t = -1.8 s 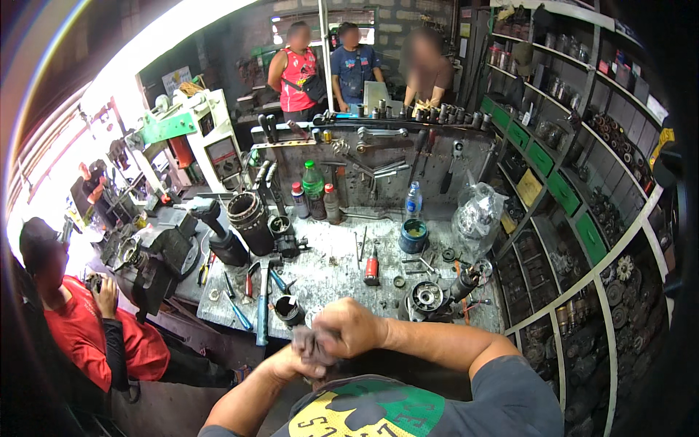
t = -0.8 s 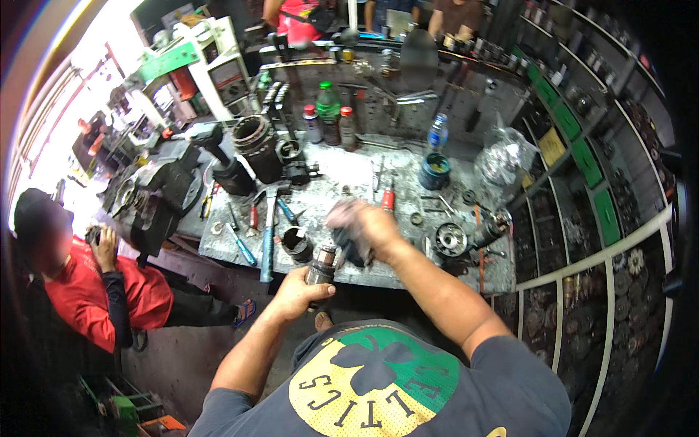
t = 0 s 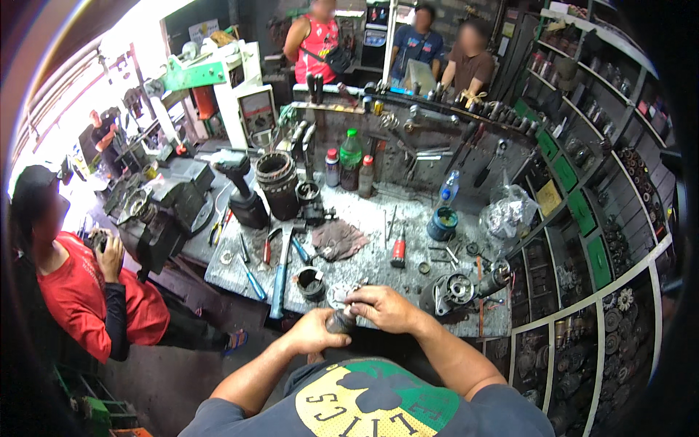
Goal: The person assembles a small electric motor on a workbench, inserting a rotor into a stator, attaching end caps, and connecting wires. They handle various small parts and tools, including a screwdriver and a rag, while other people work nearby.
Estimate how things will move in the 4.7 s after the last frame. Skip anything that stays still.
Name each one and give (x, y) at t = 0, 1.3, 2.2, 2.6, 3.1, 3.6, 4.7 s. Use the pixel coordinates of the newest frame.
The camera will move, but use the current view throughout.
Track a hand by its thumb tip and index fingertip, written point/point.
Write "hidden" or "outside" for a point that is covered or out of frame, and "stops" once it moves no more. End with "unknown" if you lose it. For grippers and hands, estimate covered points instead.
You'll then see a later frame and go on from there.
motor rotor with copper commutator: (342, 320) (349, 311) (318, 324) (324, 314) (340, 343) (335, 346) (318, 312)
left hand: (347, 341)/(341, 327) (367, 323)/(366, 304) (332, 338)/(323, 312) (338, 328)/(325, 303) (361, 344)/(343, 334) (356, 345)/(335, 336) (327, 318)/(319, 297)
right hand: (351, 312)/(345, 300) (363, 335)/(355, 321) (370, 336)/(393, 329) (443, 257)/(440, 237) (457, 241)/(440, 220) (459, 233)/(449, 211) (377, 320)/(345, 285)

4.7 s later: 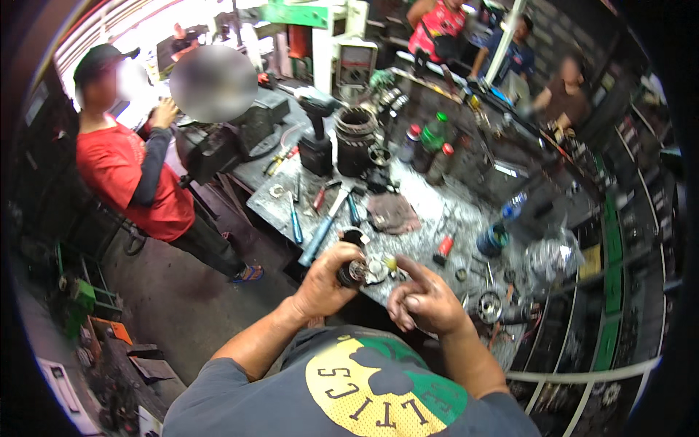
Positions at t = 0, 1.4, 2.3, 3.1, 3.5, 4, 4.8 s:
motor rotor with copper commutator: (353, 273) (370, 269) (361, 270) (375, 268) (371, 267) (380, 265) (500, 312)
left hand: (358, 283)/(361, 258) (369, 281)/(371, 251) (366, 283)/(364, 255) (375, 282)/(379, 252) (377, 283)/(367, 256) (393, 269)/(389, 245) (464, 332)/(483, 282)
right hand: (411, 302)/(391, 256) (396, 294)/(391, 247) (401, 305)/(386, 264) (402, 288)/(390, 251) (413, 291)/(399, 257) (398, 297)/(413, 251) (500, 326)/(512, 301)

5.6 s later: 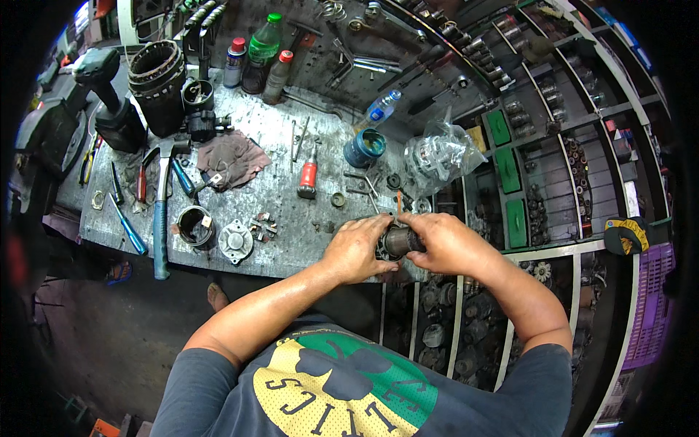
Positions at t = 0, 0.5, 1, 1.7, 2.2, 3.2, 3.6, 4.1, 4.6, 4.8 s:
dirty reddish-grey rag: (232, 160) (232, 160) (238, 164) (298, 213) (224, 134) (239, 146) stops
black cylindrical stator housing: (197, 226) (197, 226) (197, 226) (197, 226) (197, 226) (184, 205) (403, 239) (433, 241) (411, 240) (406, 240)
left hand: (392, 266)/(386, 216) (390, 266)/(386, 215) (236, 164)/(231, 149) (316, 230)/(307, 204) (222, 103)/(222, 105) (189, 221)/(167, 194) (385, 275)/(339, 190) (407, 263)/(391, 205) (388, 264)/(377, 215) (386, 263)/(370, 215)
right hand: (414, 256)/(402, 220) (414, 206)/(430, 175) (442, 281)/(457, 249) (337, 197)/(297, 195) (365, 336)/(311, 280) (402, 329)/(410, 291) (449, 253)/(455, 227) (425, 259)/(424, 229) (415, 261)/(411, 232) (411, 260)/(413, 227)

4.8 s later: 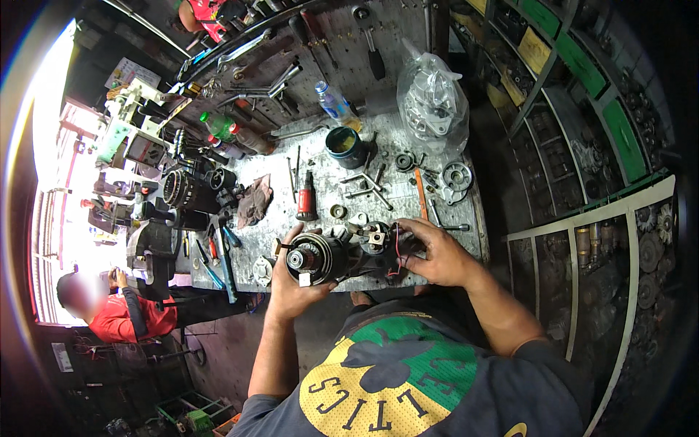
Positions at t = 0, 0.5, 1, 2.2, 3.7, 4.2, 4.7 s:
round metal brush holder plate: (263, 270) (263, 270) hidden hidden hidden hidden (290, 255)
left hand: (337, 278)/(309, 234) (352, 274)/(333, 249) (276, 285)/(245, 242) (356, 204)/(359, 203) (360, 224)/(364, 205) (304, 241)/(310, 223) (296, 265)/(286, 241)
right hand: (401, 264)/(395, 222) (410, 234)/(395, 204) (385, 241)/(379, 230) (409, 205)/(403, 198) (390, 217)/(392, 207) (354, 284)/(340, 260) (369, 282)/(380, 237)

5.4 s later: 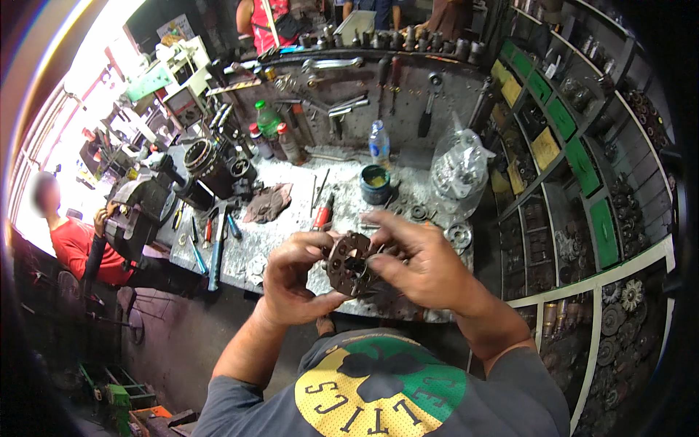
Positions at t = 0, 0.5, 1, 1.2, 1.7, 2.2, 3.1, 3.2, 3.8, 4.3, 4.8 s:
round metal brush holder plate: (353, 264) (368, 234) (322, 220) (315, 256) (329, 252) (331, 247) stops
left hand: (346, 299)/(313, 255) (360, 250)/(341, 223) (326, 249)/(335, 220) (336, 279)/(341, 245) (345, 278)/(344, 251) (339, 274)/(341, 247) (339, 269)/(342, 246) (338, 269)/(342, 248) (337, 268)/(340, 247) (336, 275)/(341, 254) (344, 283)/(338, 264)
right hand: (375, 261)/(367, 216) (369, 207)/(354, 175) (346, 212)/(354, 202) (348, 237)/(358, 229) (354, 242)/(359, 241) (348, 240)/(360, 234) (351, 241)/(363, 241) (350, 243)/(362, 244) (351, 244)/(360, 245) (349, 244)/(363, 245) (345, 241)/(346, 237)

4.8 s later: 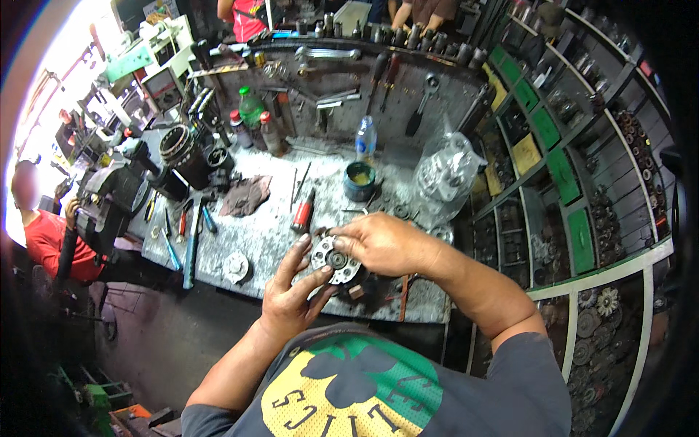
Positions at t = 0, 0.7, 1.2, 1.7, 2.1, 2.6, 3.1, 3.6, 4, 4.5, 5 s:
motor rotor with copper commutator: (339, 260) (339, 260) (353, 251) (352, 241) (352, 241) hidden hidden hidden hidden hidden hidden
black cylindrical stator housing: (342, 273) (342, 273) (341, 271) (335, 257) stops
motor drive housing with solenoid: (369, 291) (369, 291) (378, 278) (353, 287) stops
red-handled screwdriver: (182, 222) (182, 222) (182, 222) (182, 222) (188, 217) (196, 276) (414, 360) (411, 378) (408, 372) (404, 369) (397, 369)
left hand: (333, 287)/(329, 269) (328, 289)/(308, 257) (352, 292)/(324, 245) (311, 275)/(303, 232) (189, 222)/(183, 224) (207, 294)/(211, 287) (319, 316)/(310, 296) (311, 251)/(305, 235) (324, 265)/(314, 254) (299, 246)/(301, 239) (318, 269)/(318, 255)
right hand: (336, 244)/(335, 239) (356, 270)/(350, 232) (388, 280)/(396, 245) (387, 317)/(404, 275) (391, 335)/(431, 308) (364, 352)/(370, 335) (397, 373)/(398, 361) (397, 390)/(402, 376) (395, 386)/(399, 374) (392, 382)/(395, 371) (387, 381)/(391, 364)

